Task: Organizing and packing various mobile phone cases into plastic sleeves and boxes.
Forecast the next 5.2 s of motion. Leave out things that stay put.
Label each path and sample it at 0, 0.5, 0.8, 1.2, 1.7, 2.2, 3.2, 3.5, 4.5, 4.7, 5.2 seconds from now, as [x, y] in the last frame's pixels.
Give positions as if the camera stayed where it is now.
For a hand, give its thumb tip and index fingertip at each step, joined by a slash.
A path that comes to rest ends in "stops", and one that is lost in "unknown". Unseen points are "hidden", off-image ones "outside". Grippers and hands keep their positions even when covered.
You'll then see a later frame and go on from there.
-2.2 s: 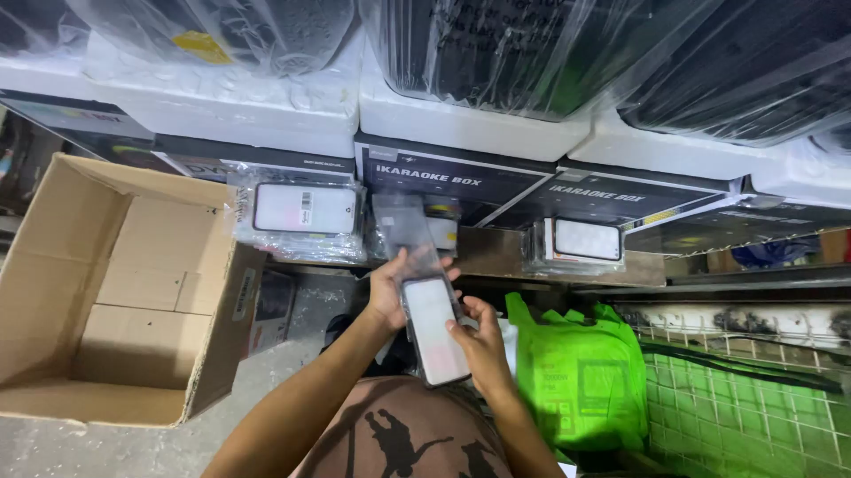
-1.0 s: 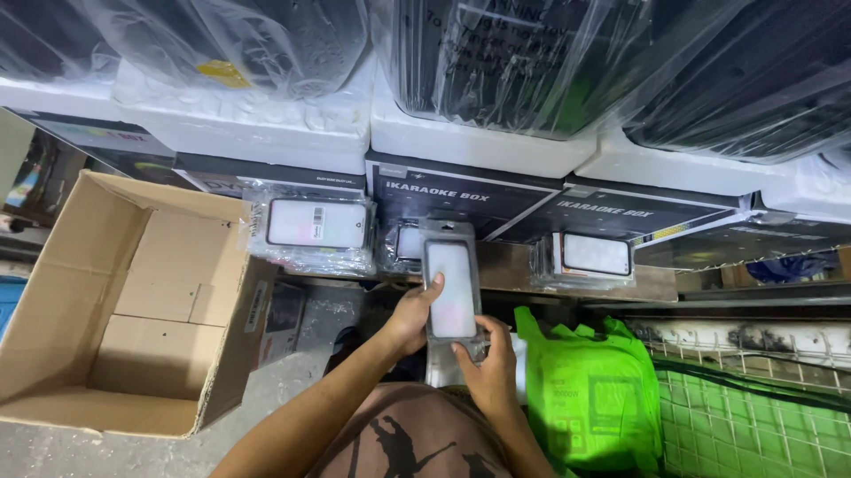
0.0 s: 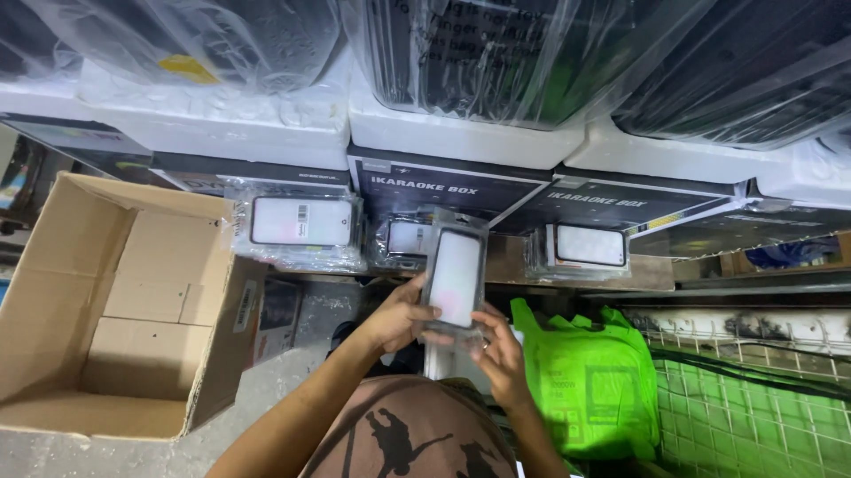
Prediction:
black-rimmed phone case with pink tint: [455, 278] [454, 270] [452, 272] [449, 271] [453, 275] [451, 267] [389, 257] [372, 258] [400, 270] [417, 284] [452, 260]
clear plastic sleeve: [455, 276] [454, 266] [452, 268] [447, 267] [453, 271] [452, 260] [394, 248] [378, 248] [400, 268] [413, 281] [447, 260]
left hand: [441, 312]/[445, 265] [439, 313]/[443, 258] [438, 318]/[443, 263] [450, 318]/[458, 299] [436, 298]/[428, 311] [424, 300]/[415, 291] [371, 303]/[383, 280] [367, 306]/[366, 280] [408, 317]/[409, 314] [412, 315]/[411, 313] [401, 266]/[404, 264]
right hand: [471, 348]/[471, 316] [476, 326]/[477, 318] [461, 330]/[462, 318] [474, 318]/[471, 313] [475, 314]/[475, 316] [467, 313]/[484, 294] [419, 302]/[419, 275] [403, 306]/[403, 275] [428, 323]/[430, 320] [446, 327]/[445, 323] [483, 283]/[486, 281]

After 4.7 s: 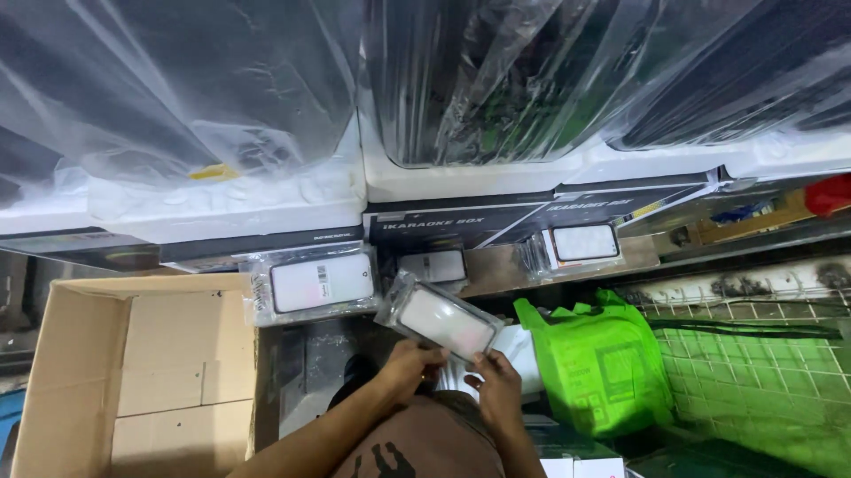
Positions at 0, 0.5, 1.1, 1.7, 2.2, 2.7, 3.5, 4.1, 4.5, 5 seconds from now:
black-rimmed phone case with pink tint: [445, 321] [461, 293] [423, 269] [399, 269] stops
clear plastic sleeve: [440, 319] [456, 293] [417, 271] [396, 270] stops
black-rimmed frosted phone case: [584, 242] [584, 242] [584, 242] [584, 242] [584, 242] [584, 242] [584, 242] [568, 246] [572, 248] [554, 266]
white retail box with yellow label: [549, 247] [549, 247] [549, 247] [549, 247] [549, 247] [549, 247] [549, 247] [550, 251] [557, 252] [545, 273]
left hand: [447, 351]/[444, 348] [417, 302]/[419, 299] [412, 283]/[394, 274] [417, 292]/[397, 282] [408, 350]/[398, 342] [398, 372]/[387, 365] [398, 375]/[394, 371] [389, 387]/[382, 380] [391, 382]/[385, 377] [408, 364]/[404, 354]
right hand: [477, 354]/[474, 350] [495, 302]/[496, 299] [457, 263]/[460, 263] [471, 270]/[473, 267] [492, 269]/[491, 262] [436, 270]/[433, 263] [563, 261]/[555, 272] [559, 254]/[551, 262] [564, 253]/[561, 258] [554, 288]/[559, 288]

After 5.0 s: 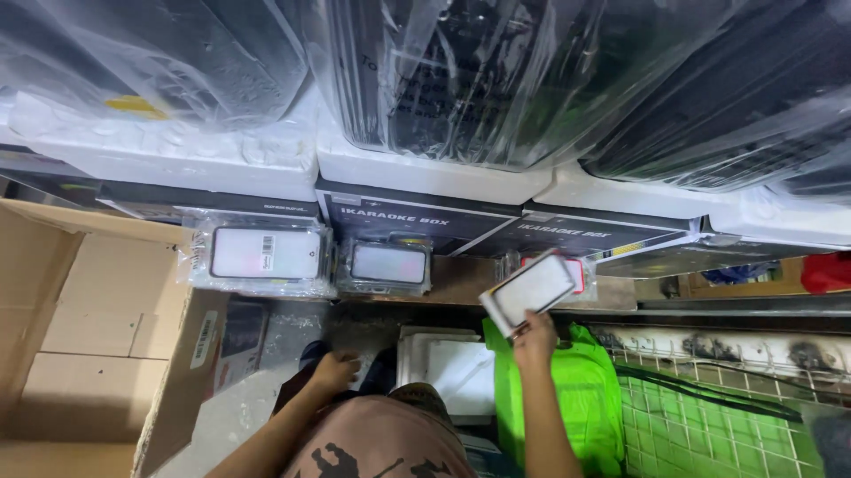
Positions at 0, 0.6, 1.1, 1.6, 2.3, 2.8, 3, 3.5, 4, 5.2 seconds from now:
black-rimmed frosted phone case: [535, 289] [426, 305] [459, 304] [437, 384] [430, 407] [446, 383] [440, 379] [418, 385] [433, 387] [434, 399]
white retail box with yellow label: [523, 295] [395, 301] [380, 275] [374, 275] [392, 294] [388, 281] [366, 271] [397, 288] [390, 283] [419, 292]
left hand: [365, 359]/[365, 348] [389, 308]/[401, 290] [368, 287]/[374, 279] [351, 272]/[375, 277] [379, 316]/[391, 289] [371, 298]/[395, 296] [367, 296]/[394, 297] [379, 294]/[406, 306] [382, 298]/[401, 297] [415, 320]/[425, 315]
right hand: [529, 311]/[534, 313] [441, 326]/[437, 317] [477, 325]/[479, 311] [464, 396]/[469, 373] [454, 420]/[461, 397] [464, 400]/[469, 382] [461, 395]/[468, 375] [436, 403]/[449, 383] [454, 408]/[468, 390] [451, 420]/[466, 401]

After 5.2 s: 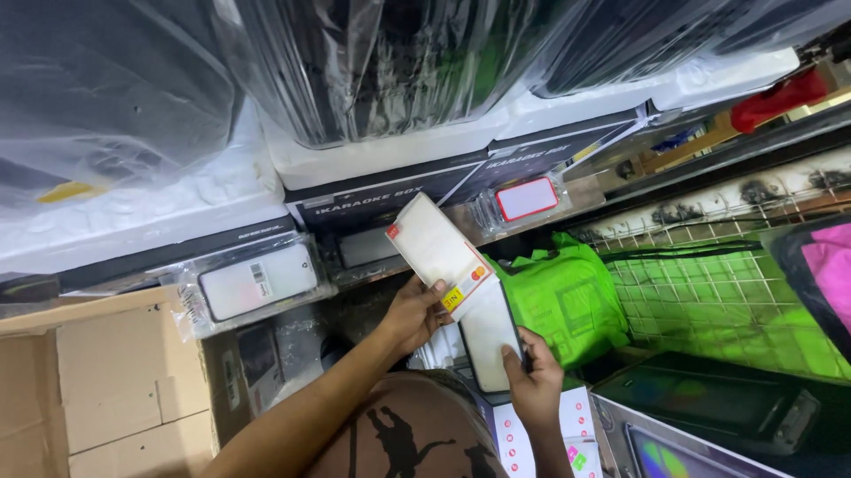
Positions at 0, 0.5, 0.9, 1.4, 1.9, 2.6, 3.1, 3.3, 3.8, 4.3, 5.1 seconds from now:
black-rimmed frosted phone case: [489, 337] [485, 323] [470, 325] [446, 324] [431, 285] [429, 295] hidden hidden hidden hidden hidden
white retail box with yellow label: [439, 255] [462, 262] [444, 265] [426, 276] [430, 287] [427, 297] [433, 300] [433, 298] [429, 296] [422, 290] [416, 288]
left hand: [443, 280]/[447, 273] [465, 302]/[459, 282] [441, 272]/[447, 271] [393, 248]/[447, 261] [404, 261]/[447, 272] [398, 258]/[442, 275] [408, 255]/[460, 273] stops
right hand: [505, 349]/[511, 329] [501, 330]/[508, 311] [498, 354]/[498, 320] [468, 381]/[475, 337] [461, 344]/[476, 321] [453, 334]/[457, 319] [466, 323]/[471, 313] [468, 317]/[471, 309] [462, 313]/[465, 305] [455, 304]/[456, 299] [448, 303]/[452, 296]

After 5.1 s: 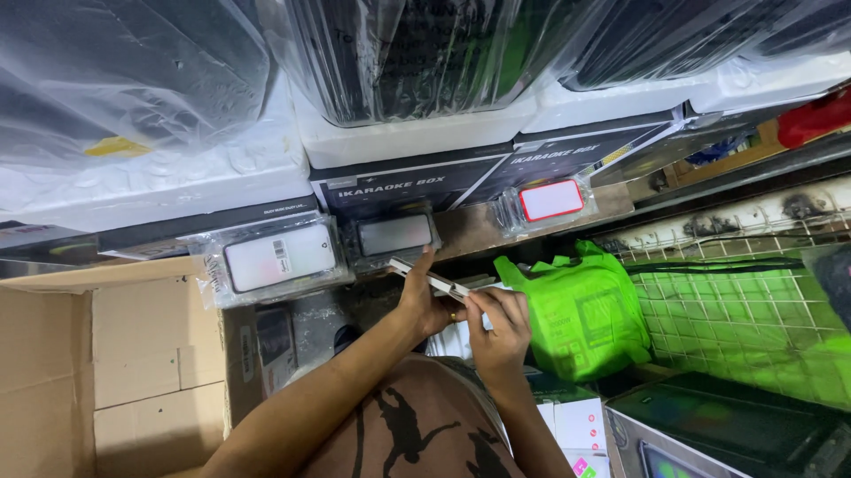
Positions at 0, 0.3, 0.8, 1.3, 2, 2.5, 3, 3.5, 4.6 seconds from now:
white retail box with yellow label: [436, 281] [434, 278] [442, 280] [471, 279] [441, 262] [427, 267] [423, 267] [421, 272] [458, 322]
left hand: [425, 247]/[466, 262] [417, 245]/[454, 261] [410, 239]/[464, 252] [449, 296]/[437, 260] [462, 311]/[414, 233] [441, 308]/[393, 237] [438, 307]/[394, 241] [438, 310]/[393, 243] [433, 277]/[440, 256]
right hand: [468, 298]/[473, 291] [462, 301]/[465, 292] [462, 302]/[467, 287] [511, 274]/[521, 254] [488, 260]/[492, 248] [481, 261]/[478, 248] [472, 267]/[468, 256] [460, 265]/[462, 252] [471, 283]/[472, 251]

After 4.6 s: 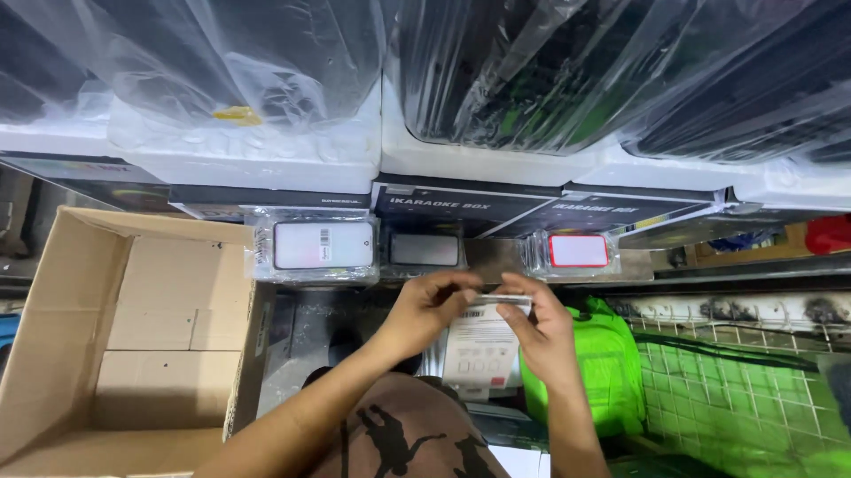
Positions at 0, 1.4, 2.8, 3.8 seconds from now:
white retail box with yellow label: [483, 343] [449, 353] [445, 372] [482, 251]
left hand: [471, 294]/[479, 276] [449, 265]/[455, 272] [438, 294]/[441, 287] [445, 228]/[452, 210]
right hand: [501, 307]/[507, 278] [478, 303]/[487, 286] [470, 317]/[476, 300] [500, 280]/[498, 253]

